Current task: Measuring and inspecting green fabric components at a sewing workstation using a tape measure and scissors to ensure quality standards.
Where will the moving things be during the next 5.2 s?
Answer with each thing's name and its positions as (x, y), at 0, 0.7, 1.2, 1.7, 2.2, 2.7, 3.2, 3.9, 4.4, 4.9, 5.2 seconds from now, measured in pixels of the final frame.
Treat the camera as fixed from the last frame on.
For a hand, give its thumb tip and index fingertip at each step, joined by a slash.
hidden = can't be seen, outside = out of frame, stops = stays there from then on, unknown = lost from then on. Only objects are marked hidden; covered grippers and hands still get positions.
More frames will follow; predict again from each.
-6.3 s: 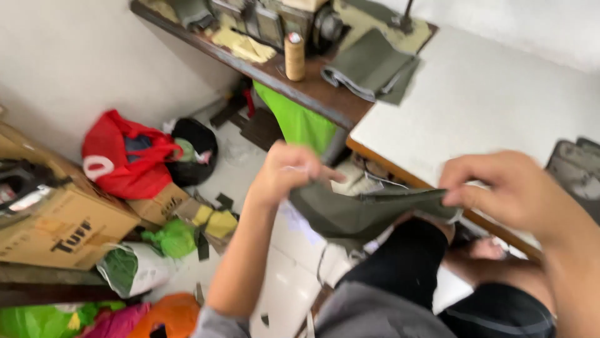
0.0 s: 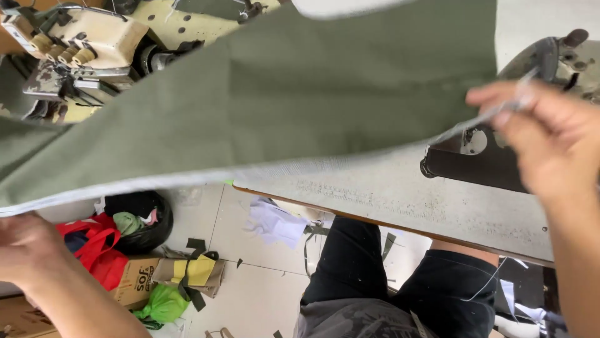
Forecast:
long green fabric panel with white stitched edges: (281, 103) (244, 158) (331, 159) (335, 162) (317, 156) stops
yellow tape measure: hidden (449, 317) (449, 317) (449, 317) (449, 317) (449, 317) (449, 317) outside outside (499, 328) (487, 267)
left hand: outside (77, 151)/(83, 129) (371, 196)/(393, 188) (240, 130)/(234, 135) (225, 134)/(222, 137) (385, 181)/(400, 163) (385, 172)/(412, 167) (374, 260)/(383, 253) (375, 308)/(366, 322) (429, 236)/(430, 247) (423, 197)/(441, 221)
right hand: (499, 109)/(477, 100) (296, 190)/(291, 158) (418, 220)/(425, 200) (424, 219)/(429, 204) (425, 215)/(431, 202) (425, 225)/(426, 204) (362, 281)/(372, 306) (323, 328)/(327, 326) (341, 277)/(352, 304) (445, 279)/(424, 277) (438, 276)/(418, 276)

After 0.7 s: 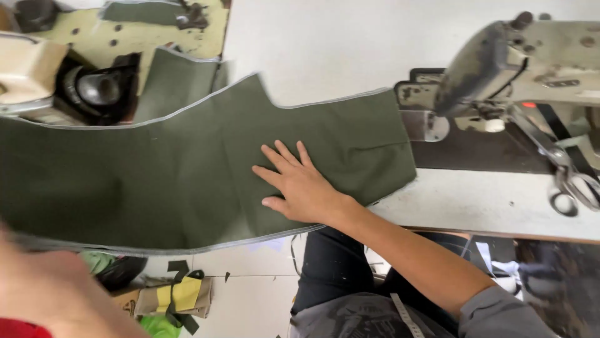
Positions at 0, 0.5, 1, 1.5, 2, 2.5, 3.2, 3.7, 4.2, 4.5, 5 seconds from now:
long green fabric panel with white stitched edges: (206, 174) (298, 159) (304, 160) (284, 157) stops
yellow tape measure: (405, 315) (405, 315) (405, 315) (405, 315) (405, 315) (405, 315) outside outside (491, 333) (470, 270) (433, 193)
left hand: outside (343, 196)/(364, 184) (196, 144)/(190, 151) (180, 151)/(178, 154) (355, 177)/(367, 157) (353, 169)/(379, 159) (355, 262)/(363, 252) (364, 308)/(358, 324) (405, 228)/(408, 239) (394, 190)/(415, 210) (394, 129)/(379, 135)
right hand: (266, 201)/(254, 168) (393, 211)/(397, 189) (399, 207)/(401, 192) (399, 204)/(402, 190) (400, 216)/(398, 194) (349, 278)/(362, 300) (317, 334)/(322, 330) (326, 282)/(342, 307) (427, 266)/(406, 267) (420, 264)/(401, 267) (400, 225)/(407, 186)

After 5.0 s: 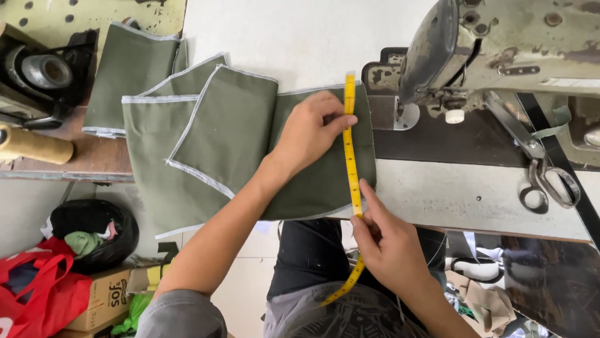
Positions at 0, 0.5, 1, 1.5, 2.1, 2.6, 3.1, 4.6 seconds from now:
yellow tape measure: (356, 202) (363, 183) (364, 184) (363, 183) (364, 183) (365, 188) (366, 188) outside
left hand: (355, 118)/(339, 125) (365, 127)/(351, 77) (364, 126)/(359, 107) (368, 138)/(359, 109) (371, 143)/(360, 112) (372, 146)/(361, 113) (372, 146)/(361, 112) (145, 187)/(120, 185)
right hand: (355, 222)/(363, 182) (368, 227)/(375, 190) (368, 225)/(371, 195) (366, 228)/(366, 200) (367, 230)/(367, 201) (367, 233)/(368, 204) (369, 234)/(369, 205) (352, 163)/(373, 131)

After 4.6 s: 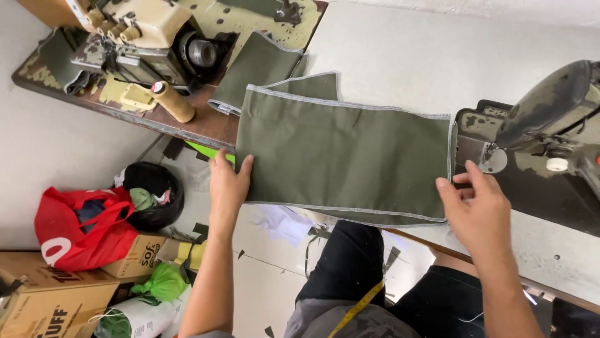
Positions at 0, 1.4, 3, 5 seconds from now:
long green fabric panel with white stitched edges: (342, 155) (390, 162) hidden hidden
folded green fabric panel: (251, 68) (287, 61) (380, 170) (298, 214)
left hand: (249, 157)/(227, 151) (288, 52)/(269, 44) (386, 160)/(377, 142) (304, 262)/(306, 223)
right hand: (443, 183)/(467, 163) (434, 196)/(458, 161) (451, 193)/(462, 186) (326, 175)/(320, 153)

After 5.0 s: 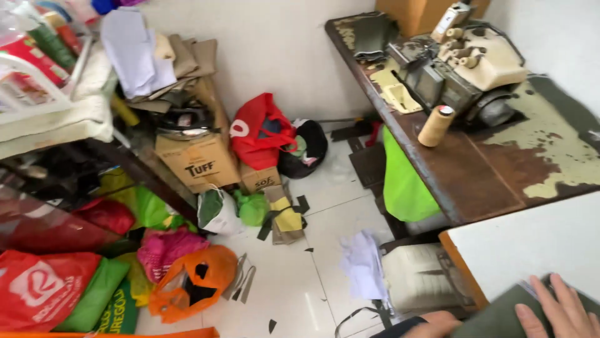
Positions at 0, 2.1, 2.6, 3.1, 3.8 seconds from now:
left hand: outside/(498, 326) outside outside outside outside/(360, 318)

